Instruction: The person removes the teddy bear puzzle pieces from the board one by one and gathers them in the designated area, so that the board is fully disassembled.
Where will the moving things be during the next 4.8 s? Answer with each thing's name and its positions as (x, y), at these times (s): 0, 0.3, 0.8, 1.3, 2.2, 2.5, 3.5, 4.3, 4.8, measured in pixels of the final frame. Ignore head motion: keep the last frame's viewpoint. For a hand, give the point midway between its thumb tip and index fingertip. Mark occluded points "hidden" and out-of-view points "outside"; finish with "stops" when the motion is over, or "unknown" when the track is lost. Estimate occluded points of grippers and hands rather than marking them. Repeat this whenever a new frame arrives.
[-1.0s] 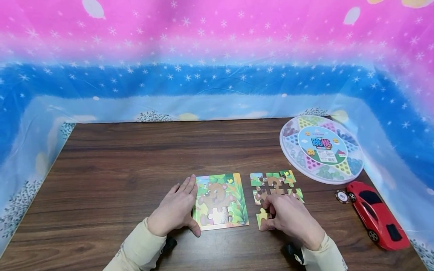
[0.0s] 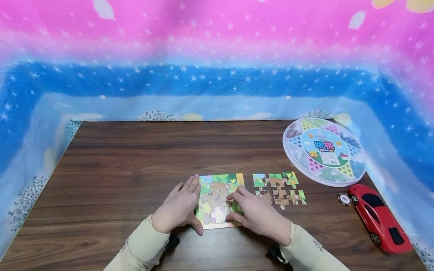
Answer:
purple and brown puzzle piece: (221, 216) (221, 216) (221, 216) (221, 216) (220, 216) (221, 215) (281, 202) (286, 219) (286, 218)
right hand: (223, 206) (218, 211) (219, 212) (219, 212) (220, 211) (222, 210) (278, 196) (284, 210) (283, 209)

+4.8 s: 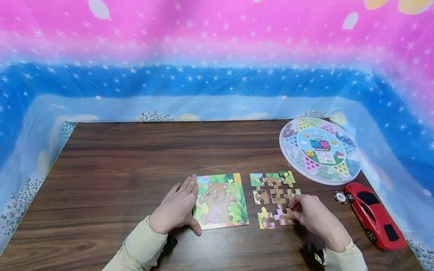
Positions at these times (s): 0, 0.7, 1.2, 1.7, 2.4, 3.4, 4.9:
right hand: (280, 208) (281, 210) (279, 210) (247, 198) (232, 204) (234, 209) (236, 210)

